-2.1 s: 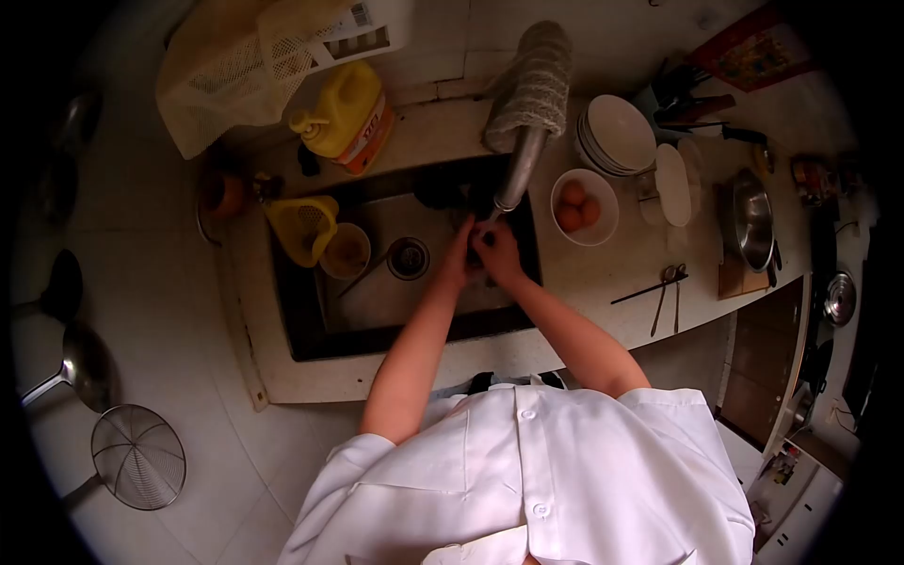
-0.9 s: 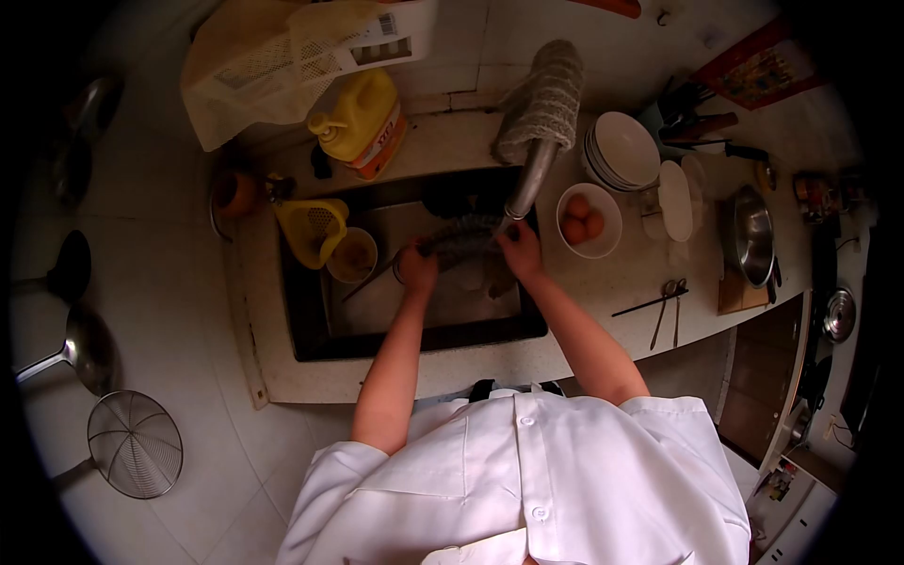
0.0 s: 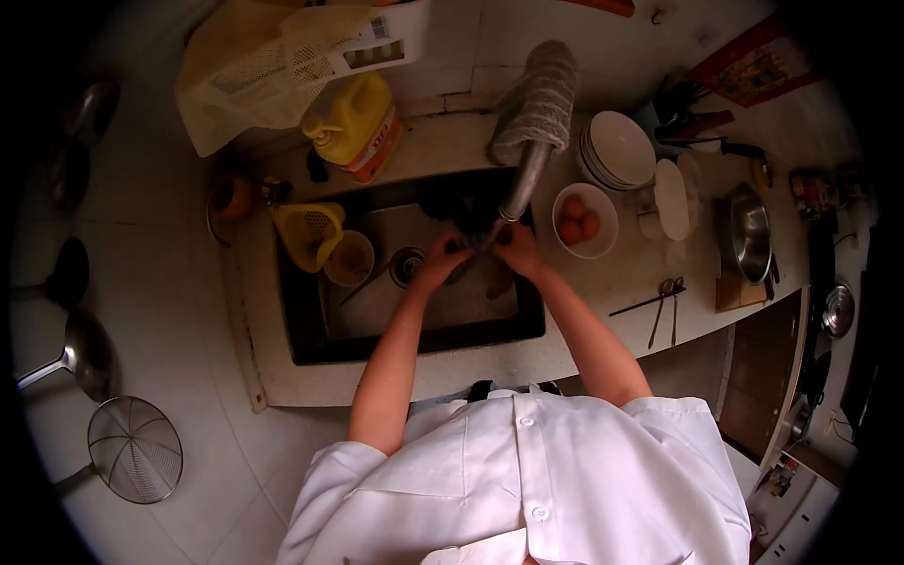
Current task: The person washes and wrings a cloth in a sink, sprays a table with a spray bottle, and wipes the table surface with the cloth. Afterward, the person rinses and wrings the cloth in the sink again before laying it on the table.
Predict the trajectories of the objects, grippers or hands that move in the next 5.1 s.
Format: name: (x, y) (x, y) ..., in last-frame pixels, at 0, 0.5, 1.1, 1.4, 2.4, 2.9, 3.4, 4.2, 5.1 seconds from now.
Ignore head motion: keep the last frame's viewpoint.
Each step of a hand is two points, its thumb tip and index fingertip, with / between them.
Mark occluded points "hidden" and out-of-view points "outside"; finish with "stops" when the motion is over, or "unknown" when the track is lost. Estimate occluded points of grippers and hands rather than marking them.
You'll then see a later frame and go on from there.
gray striped cloth: (472, 251) (475, 251) (475, 251) (475, 255) (482, 274) (465, 264) (483, 258) stops
left hand: (473, 254)/(464, 241) (465, 236)/(460, 230) (447, 228)/(465, 226) (456, 231)/(475, 238) (477, 240)/(476, 255) (453, 240)/(467, 244) (480, 238)/(480, 240) (476, 234)/(487, 238) (474, 233)/(484, 238)
right hand: (493, 241)/(498, 226) (481, 252)/(485, 246) (487, 234)/(484, 231) (484, 236)/(485, 235) (470, 241)/(465, 249) (463, 259)/(466, 257) (497, 232)/(479, 234) (485, 230)/(481, 228) (542, 164)/(523, 164)

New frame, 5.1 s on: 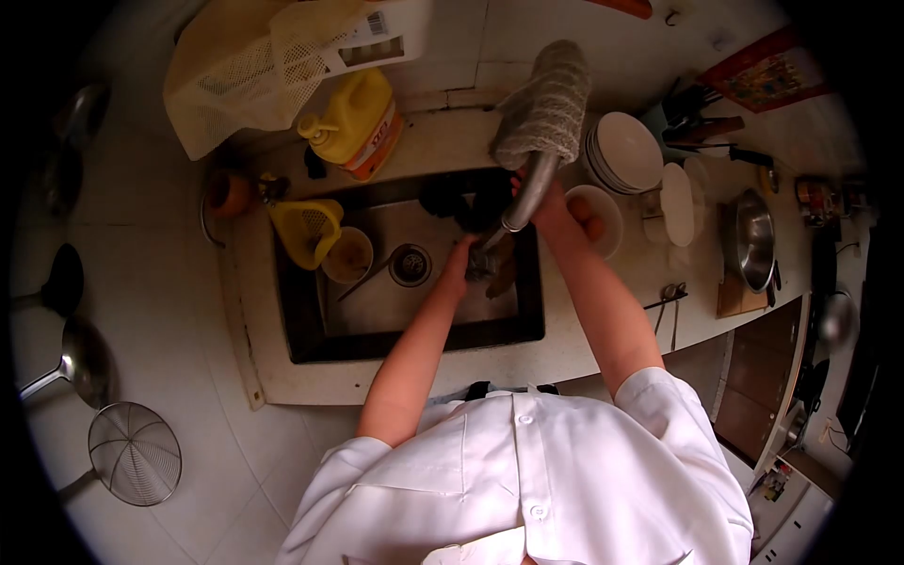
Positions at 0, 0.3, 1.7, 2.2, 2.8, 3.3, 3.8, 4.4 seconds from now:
gray striped cloth: (484, 257) (481, 256) (478, 288) (463, 305) (466, 311) hidden hidden (561, 297)
left hand: (474, 234)/(484, 239) (468, 230)/(478, 236) (480, 272)/(491, 271) (476, 315)/(486, 294) (480, 321)/(482, 306) (480, 309)/(474, 302) (479, 313)/(477, 306) (552, 295)/(576, 278)
right hand: (546, 164)/(526, 163) (546, 162)/(530, 163) (465, 308)/(461, 302) (472, 310)/(463, 292) (476, 303)/(471, 285) (483, 302)/(484, 301) (486, 317)/(490, 311) (557, 304)/(571, 286)

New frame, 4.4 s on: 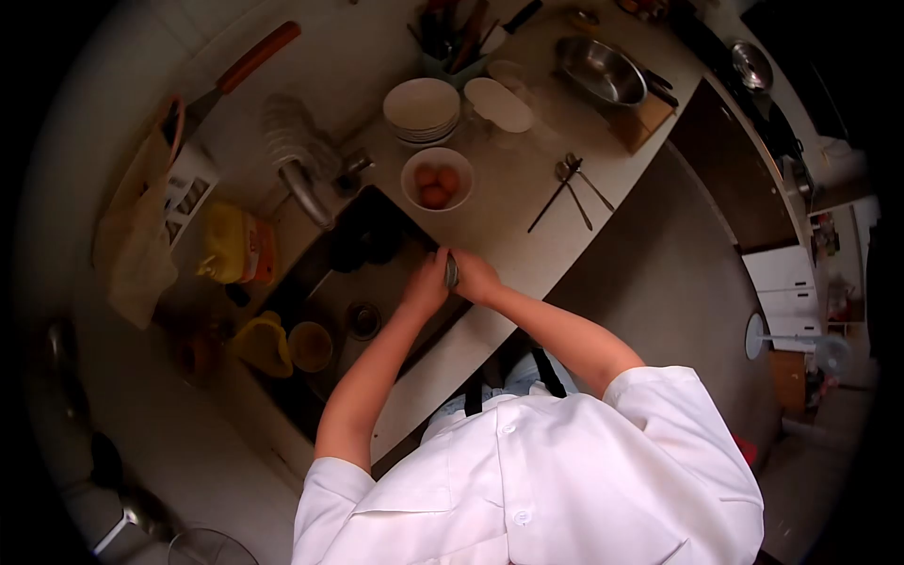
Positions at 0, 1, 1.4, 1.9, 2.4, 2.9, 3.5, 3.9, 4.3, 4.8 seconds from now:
gray striped cloth: (452, 271) (726, 366) (753, 399) (760, 434) (770, 473) (774, 495) (769, 526) (758, 546) (757, 548) (756, 557)
left hand: (445, 276)/(448, 248) (723, 371)/(730, 359) (753, 393)/(752, 393) (766, 424)/(764, 424) (775, 467)/(775, 472) (780, 484)/(779, 489) (769, 521)/(764, 519) (759, 541)/(755, 547) (758, 544)/(759, 544) (756, 556)/(753, 558)
right hand: (454, 279)/(451, 256) (723, 373)/(731, 367) (751, 396)/(756, 407) (755, 445)/(757, 449) (770, 480)/(768, 478) (770, 508)/(769, 507) (766, 537)/(766, 535) (765, 545)/(763, 544) (758, 555)/(757, 553) (757, 557)/(757, 557)

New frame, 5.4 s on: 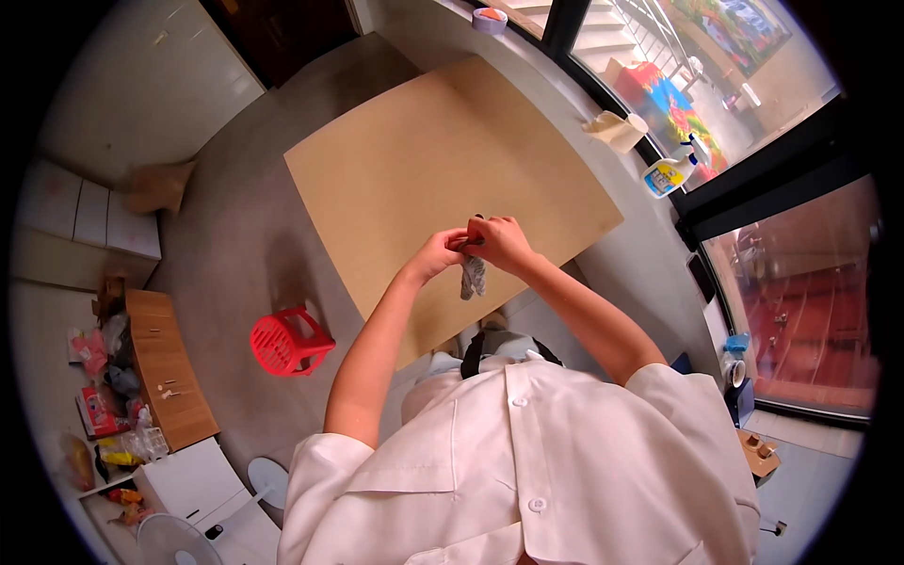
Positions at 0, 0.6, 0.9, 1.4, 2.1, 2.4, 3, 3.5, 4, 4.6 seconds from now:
gray striped cloth: (472, 268) (455, 231) (449, 231) (467, 303) (468, 247) (461, 235) (444, 237) (432, 226) (426, 210) (438, 209)
left hand: (462, 260)/(478, 234) (426, 228)/(437, 218) (426, 251)/(434, 243) (444, 316)/(453, 312) (466, 246)/(460, 241) (462, 215)/(455, 214) (402, 224)/(403, 232) (367, 233)/(371, 240) (365, 230)/(365, 217) (442, 216)/(438, 216)
right hand: (469, 251)/(474, 239) (484, 220)/(482, 211) (485, 243)/(481, 238) (495, 309)/(491, 303) (473, 225)/(471, 225) (483, 248)/(483, 252) (488, 218)/(484, 223) (507, 183)/(500, 188) (485, 174)/(484, 174) (447, 183)/(435, 173)

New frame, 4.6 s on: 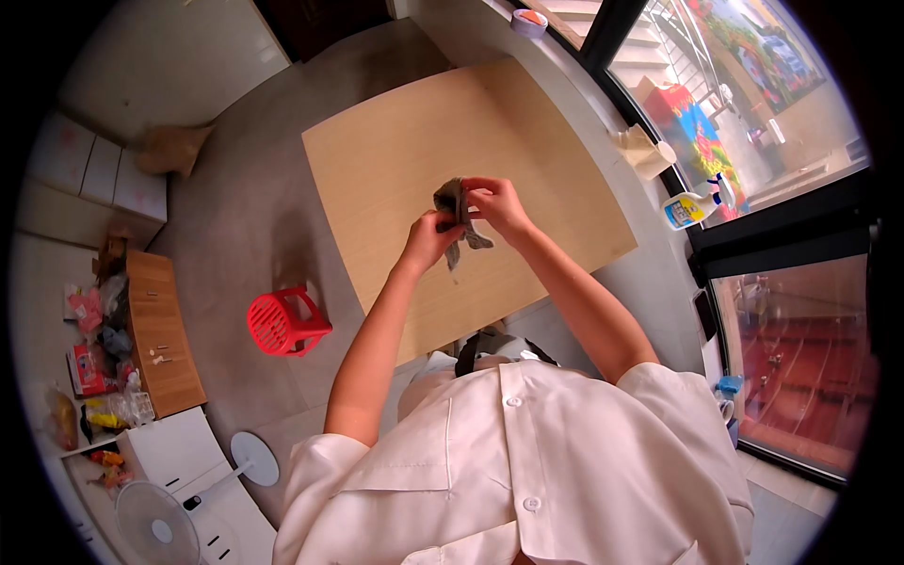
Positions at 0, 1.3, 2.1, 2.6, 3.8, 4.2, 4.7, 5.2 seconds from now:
gray striped cloth: (456, 219) (476, 206) (473, 234) (462, 229) (454, 284) (429, 298) stops
left hand: (459, 227)/(455, 225) (476, 237)/(459, 229) (454, 247)/(450, 243) (456, 225)/(461, 223) (415, 281)/(418, 284) (391, 286)/(386, 277) (472, 262)/(472, 259) (644, 226)/(645, 219)
right hand: (469, 194)/(458, 181) (500, 191)/(493, 189) (509, 202)/(502, 203) (476, 228)/(478, 208) (474, 289)/(477, 277) (458, 278)/(460, 259) (548, 268)/(549, 258) (694, 227)/(705, 226)

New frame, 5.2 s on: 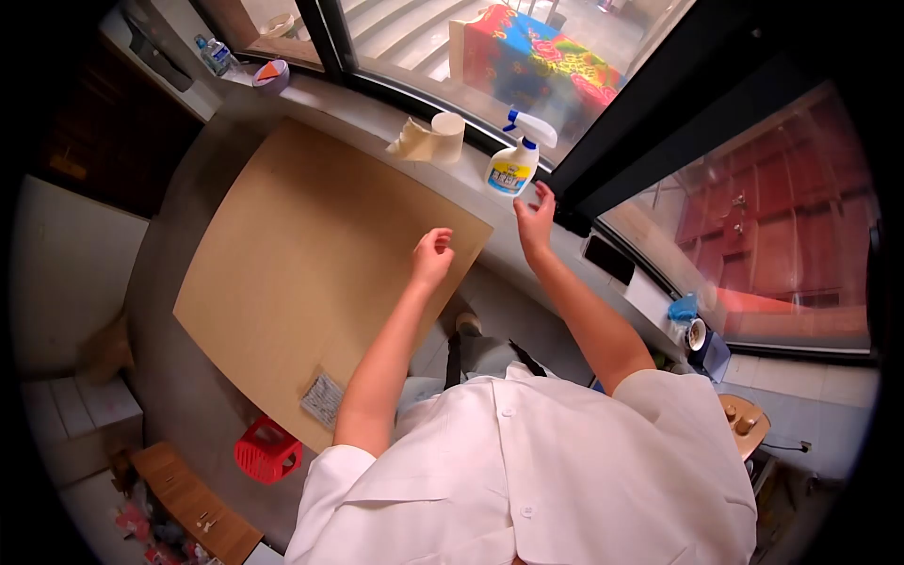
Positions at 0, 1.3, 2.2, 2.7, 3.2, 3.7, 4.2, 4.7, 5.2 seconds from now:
white spray bottle: (514, 162) (352, 307) (335, 299) (374, 280) (334, 348) (331, 416) (381, 406) (470, 352) (469, 314)
left hand: (449, 245)/(448, 233) (356, 314)/(337, 290) (331, 311)/(322, 283) (377, 287)/(366, 261) (328, 349)/(309, 329) (321, 425)/(304, 404) (377, 421)/(359, 391) (481, 360)/(460, 334) (494, 319)/(466, 288)
right hand: (515, 200)/(535, 184) (290, 307)/(287, 291) (278, 277)/(286, 273) (320, 251)/(325, 247) (275, 341)/(282, 337) (273, 414)/(279, 407) (325, 394)/(334, 388) (422, 337)/(429, 327) (433, 300)/(436, 286)

